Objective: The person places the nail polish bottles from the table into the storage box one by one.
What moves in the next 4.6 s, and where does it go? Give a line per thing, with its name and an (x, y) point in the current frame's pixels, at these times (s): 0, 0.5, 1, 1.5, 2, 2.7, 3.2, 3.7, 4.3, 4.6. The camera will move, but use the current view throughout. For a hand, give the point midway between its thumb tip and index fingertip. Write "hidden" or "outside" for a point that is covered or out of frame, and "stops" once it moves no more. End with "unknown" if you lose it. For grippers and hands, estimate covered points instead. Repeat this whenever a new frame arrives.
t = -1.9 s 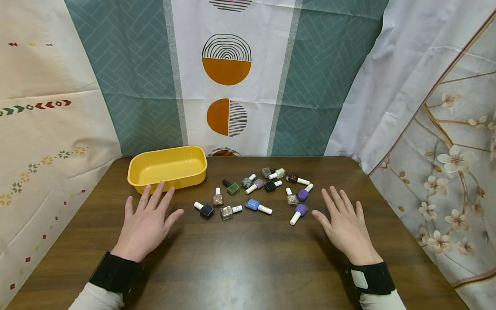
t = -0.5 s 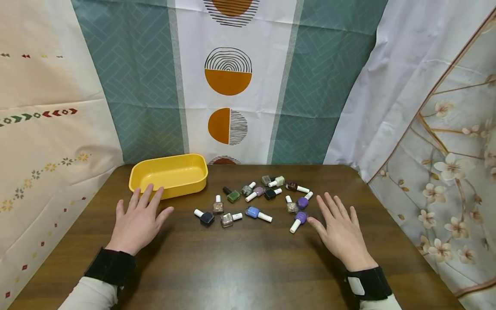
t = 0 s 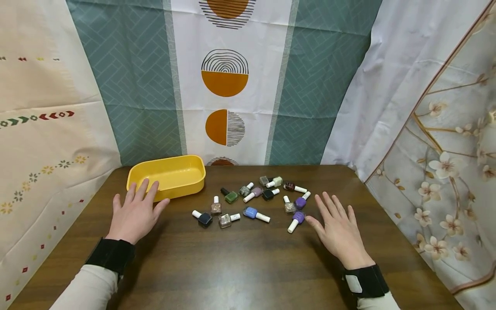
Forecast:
yellow plastic storage box: (167, 177) (167, 177) (167, 178) (172, 176) (188, 174) (201, 174) (215, 175) (227, 177) (237, 180) (237, 182)
left hand: (159, 192) (147, 184) (144, 185) (155, 188) (172, 188) (185, 187) (198, 187) (210, 189) (218, 194) (219, 195)

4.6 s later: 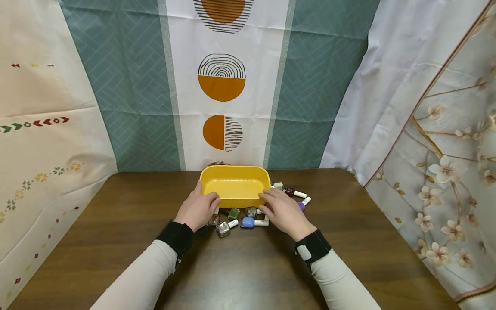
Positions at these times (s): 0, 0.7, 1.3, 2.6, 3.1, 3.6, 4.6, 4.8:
black nail polish bottle with white cap: (200, 225) (200, 225) (201, 226) (198, 219) (208, 194) (215, 185) (217, 192) (218, 193)
left hand: (216, 200) (202, 219) (199, 225) (196, 220) (205, 194) (214, 183) (215, 192) (217, 193)

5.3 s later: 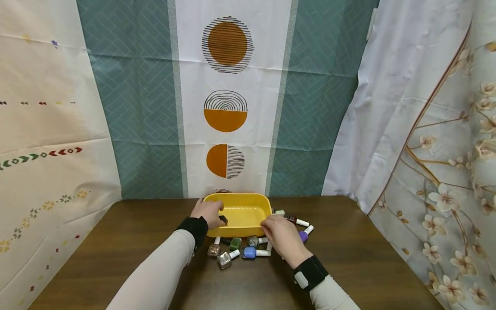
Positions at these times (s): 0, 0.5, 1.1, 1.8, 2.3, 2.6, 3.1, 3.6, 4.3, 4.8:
left hand: (221, 218) (222, 221) (220, 208) (213, 221) (214, 244) (215, 251) (215, 254) (216, 254) (214, 254) (211, 255)

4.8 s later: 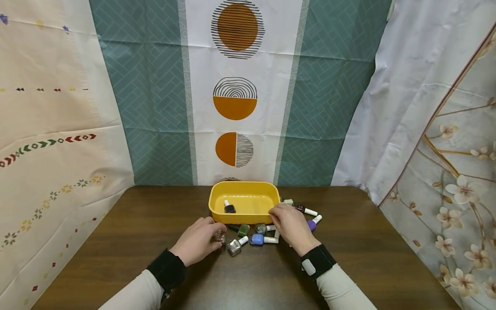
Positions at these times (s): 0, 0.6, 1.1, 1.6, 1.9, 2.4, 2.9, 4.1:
rose-gold glitter nail polish bottle: (220, 237) (220, 225) (223, 219) (223, 214) (223, 208) (223, 203) (224, 199) (225, 205)
left hand: (220, 242) (221, 231) (223, 224) (224, 219) (224, 214) (223, 207) (224, 205) (221, 210)

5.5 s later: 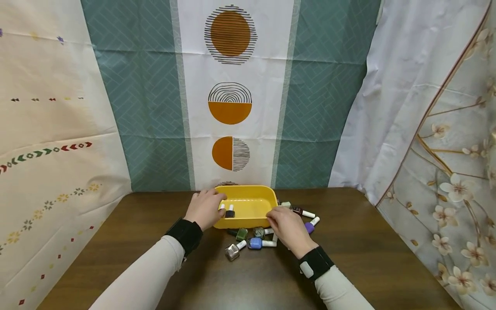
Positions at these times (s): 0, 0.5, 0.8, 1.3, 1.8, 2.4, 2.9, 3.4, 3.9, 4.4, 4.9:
silver glitter nail polish bottle: (234, 251) (234, 251) (234, 251) (234, 251) (234, 249) (235, 249) (236, 249) (236, 249) (236, 245) (235, 231) (233, 214)
left hand: (223, 206) (226, 222) (231, 235) (235, 245) (236, 250) (236, 252) (234, 253) (234, 253) (233, 249) (233, 235) (232, 218)

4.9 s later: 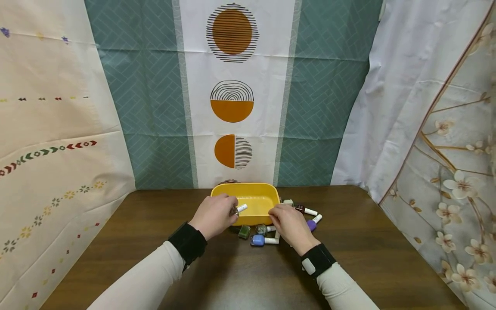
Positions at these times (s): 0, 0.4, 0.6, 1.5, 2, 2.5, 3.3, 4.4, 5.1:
silver glitter nail polish bottle: (236, 211) (236, 202) (236, 201) (240, 205) (241, 206) (243, 207) (249, 211) stops
left hand: (234, 215) (234, 206) (234, 205) (238, 209) (240, 208) (242, 209) (243, 203) (248, 218) (247, 237)

